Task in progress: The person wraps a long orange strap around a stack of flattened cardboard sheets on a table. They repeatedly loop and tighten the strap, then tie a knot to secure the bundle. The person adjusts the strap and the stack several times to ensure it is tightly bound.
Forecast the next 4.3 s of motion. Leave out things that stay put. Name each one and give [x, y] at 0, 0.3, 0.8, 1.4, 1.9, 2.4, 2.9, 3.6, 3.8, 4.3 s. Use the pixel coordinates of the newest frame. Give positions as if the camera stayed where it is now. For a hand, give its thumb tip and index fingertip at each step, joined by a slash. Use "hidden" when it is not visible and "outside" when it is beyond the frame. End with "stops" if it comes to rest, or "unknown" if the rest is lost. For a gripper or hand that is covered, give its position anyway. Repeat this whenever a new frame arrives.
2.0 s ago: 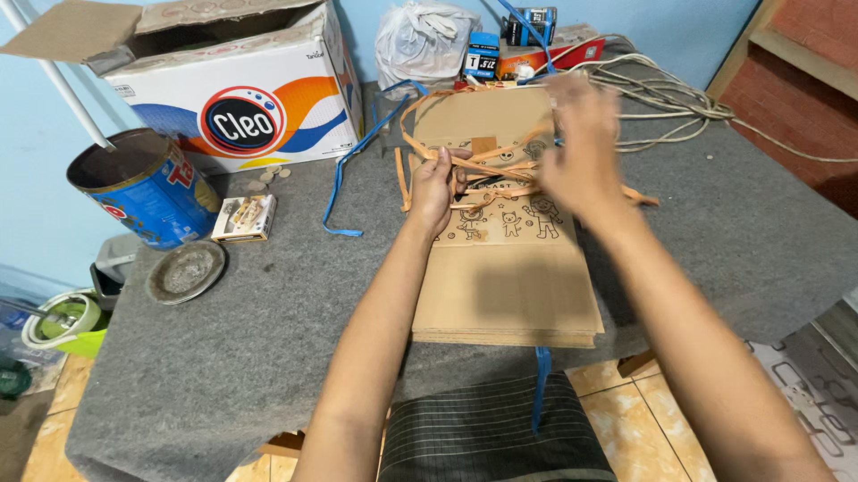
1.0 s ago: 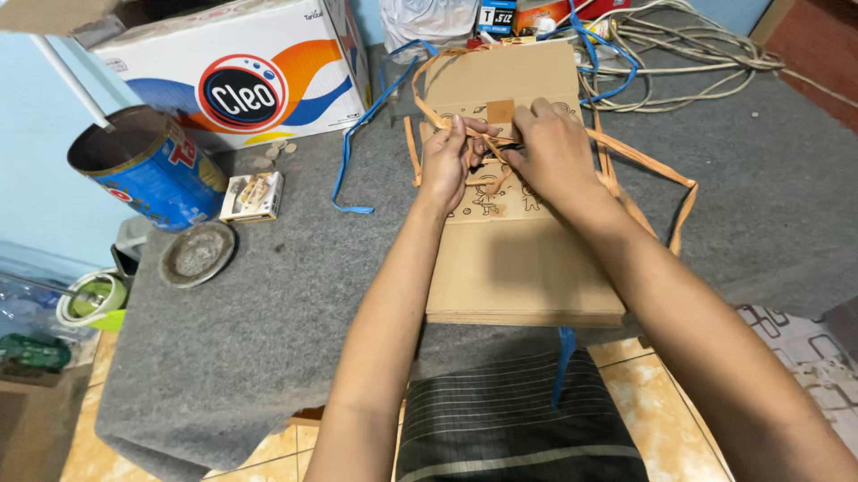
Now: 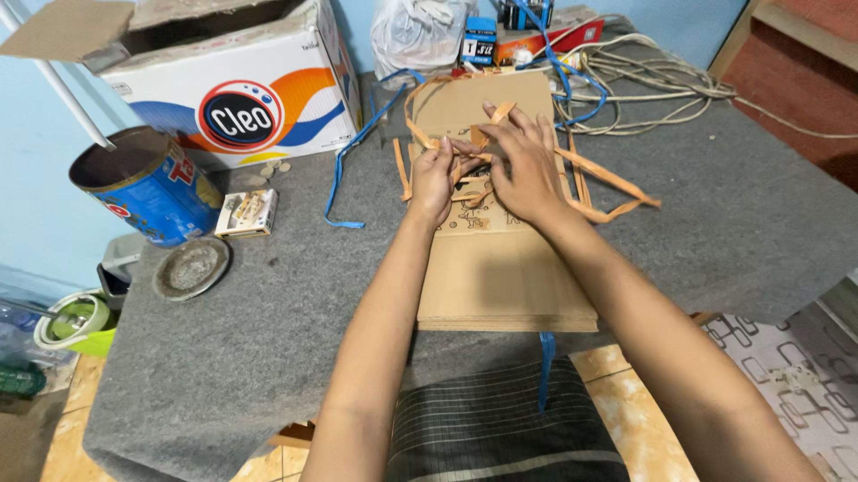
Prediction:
long orange strap: [477, 157] [491, 150] [496, 152] [490, 156] [492, 146] [484, 157] stops
right hand: [497, 163]/[484, 130] [521, 92]/[504, 30] [543, 146]/[551, 110] [507, 151]/[516, 146] [508, 40]/[515, 29] [503, 154]/[513, 161] [507, 133]/[507, 131] [530, 127]/[539, 90] [524, 145]/[537, 148] [523, 66]/[529, 63]

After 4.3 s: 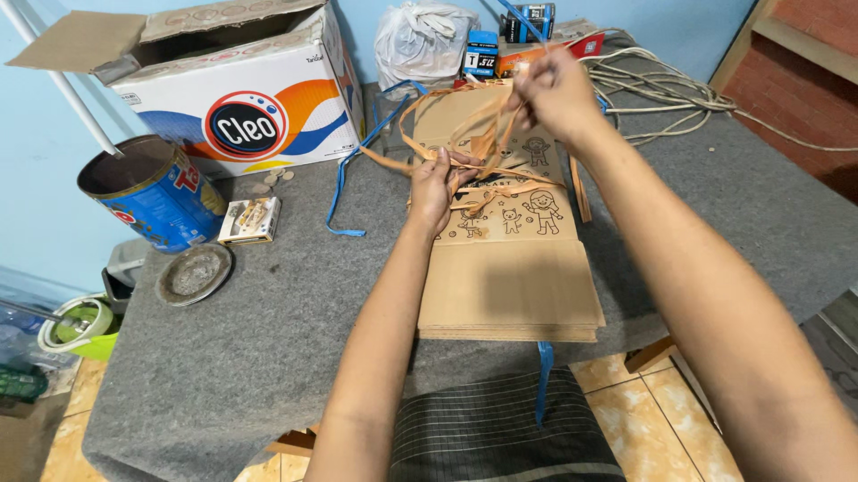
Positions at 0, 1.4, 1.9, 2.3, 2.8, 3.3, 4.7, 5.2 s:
left hand: [439, 148]/[465, 160] [439, 149]/[465, 161] [440, 147]/[467, 159] [441, 149]/[466, 161] [439, 147]/[467, 164] [445, 144]/[472, 158] [475, 163]/[457, 172] [464, 152]/[459, 165]
right hand: [523, 76]/[529, 74] [576, 60]/[587, 64] [562, 138]/[574, 127] [526, 175]/[532, 175] [526, 153]/[523, 113] [530, 87]/[549, 81] [488, 164]/[492, 144] [515, 92]/[511, 99]

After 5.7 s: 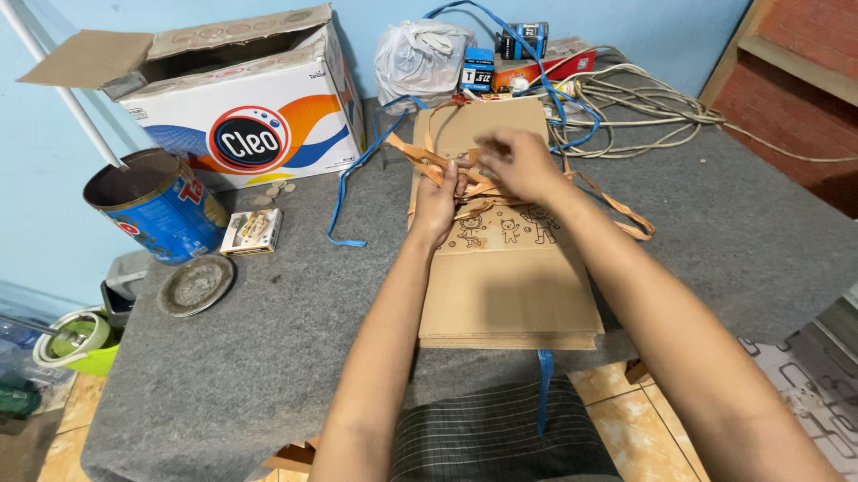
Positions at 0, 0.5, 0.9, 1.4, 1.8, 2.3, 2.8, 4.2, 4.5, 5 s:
long orange strap: [472, 177] [466, 171] [457, 173] [464, 178] [468, 182] [469, 175] [476, 195] [472, 203] [476, 187] [488, 178]
left hand: [452, 165]/[470, 168] [449, 162]/[465, 158] [478, 179]/[480, 178] [483, 180]/[480, 168] [476, 175]/[479, 179] [479, 178]/[477, 168] [459, 165]/[476, 165] [444, 162]/[472, 185] [450, 165]/[470, 176] [405, 160]/[447, 158]
right hand: [481, 157]/[480, 142] [487, 157]/[491, 154] [467, 137]/[461, 138] [490, 154]/[488, 156] [487, 158]/[481, 153] [491, 118]/[484, 121] [508, 148]/[505, 146] [458, 163]/[432, 124] [481, 147]/[472, 134] [551, 155]/[563, 145]

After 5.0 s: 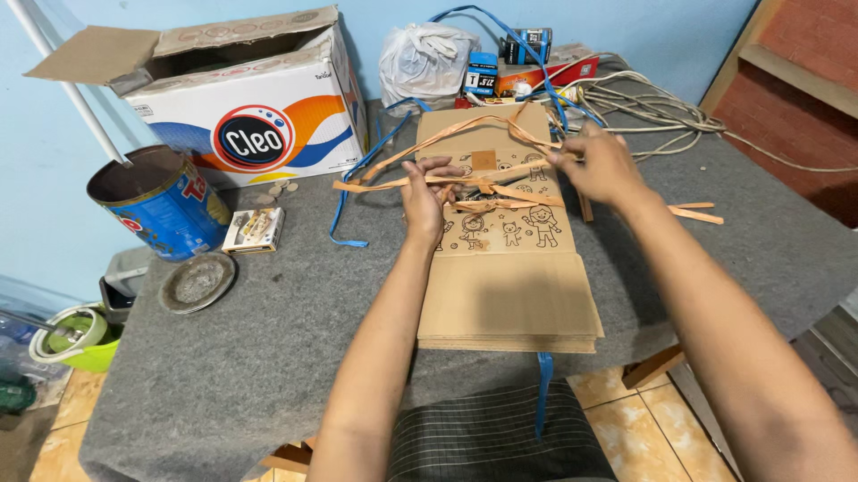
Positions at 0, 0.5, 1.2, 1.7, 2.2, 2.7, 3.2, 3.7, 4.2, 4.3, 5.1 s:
long orange strap: [488, 181] [474, 186] [488, 195] [490, 189] [512, 184] [494, 196] [486, 191] [490, 194] [489, 206] [489, 202] [488, 213]
left hand: [405, 162]/[447, 160] [410, 164]/[451, 167] [483, 186]/[482, 180] [446, 166]/[467, 177] [429, 162]/[447, 183] [430, 161]/[451, 181] [441, 165]/[457, 189] [437, 167]/[458, 187] [426, 180]/[438, 197] [419, 182]/[430, 192] [442, 223]/[433, 216]
right hand: [550, 158]/[562, 149] [483, 192]/[488, 168] [493, 162]/[497, 157] [514, 144]/[512, 143] [639, 121]/[622, 142] [524, 189]/[534, 180] [508, 190]/[515, 183] [515, 187]/[540, 188] [529, 194]/[554, 201] [531, 195]/[553, 204] [529, 205]/[549, 207]

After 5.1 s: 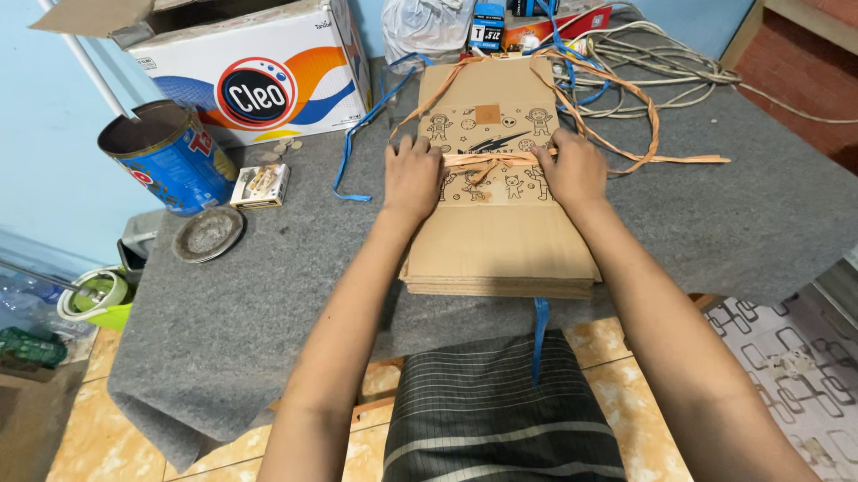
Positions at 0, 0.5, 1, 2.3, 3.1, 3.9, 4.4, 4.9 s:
stack of flattened cardboard sheets: [495, 174] [496, 175] [498, 168] [496, 168] [496, 168] [521, 40] [524, 130] [500, 204]
long orange strap: [491, 159] [498, 161] [495, 154] [493, 155] [491, 157] [510, 91] [644, 129] [566, 171]
left hand: [445, 169]/[436, 162] [457, 158]/[442, 161] [459, 154]/[447, 165] [426, 152]/[421, 147] [444, 157]/[422, 175] [436, 109]/[395, 20] [412, 122]/[403, 90] [399, 197]/[405, 157]
right hand: [532, 151]/[553, 155] [533, 148]/[554, 146] [530, 148]/[551, 158] [549, 154]/[568, 154] [537, 154]/[567, 175] [584, 97]/outside [587, 133]/[594, 95] [582, 173]/[592, 166]

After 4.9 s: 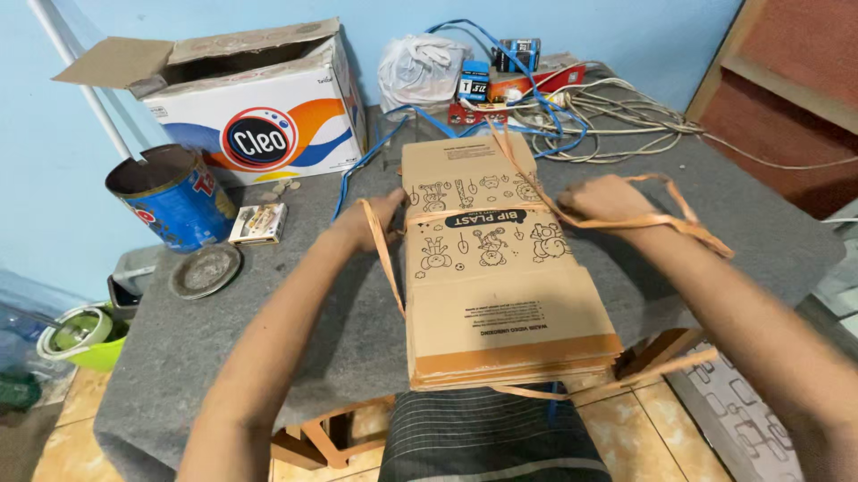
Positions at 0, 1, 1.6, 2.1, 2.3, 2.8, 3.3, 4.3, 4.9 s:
stack of flattened cardboard sheets: [491, 241] [487, 240] [495, 234] [494, 235] [492, 215] [485, 175] [490, 205] [491, 216] [490, 219]
long orange strap: [550, 212] [505, 217] [507, 210] [513, 212] [515, 195] [508, 157] [510, 187] stops
left hand: [397, 235]/[403, 198] [440, 212]/[417, 203] [447, 203]/[441, 223] [444, 198]/[429, 216] [441, 178]/[419, 190] [428, 147]/[411, 149] [435, 178]/[418, 185] [409, 201]/[400, 203] [415, 147]/[422, 144]
right hand: [564, 214]/[573, 207] [511, 193]/[535, 216] [515, 190]/[537, 206] [514, 199]/[528, 211] [519, 179]/[527, 183] [514, 145]/[522, 151] [511, 177]/[527, 184] [509, 184]/[547, 179] [515, 188]/[534, 188]

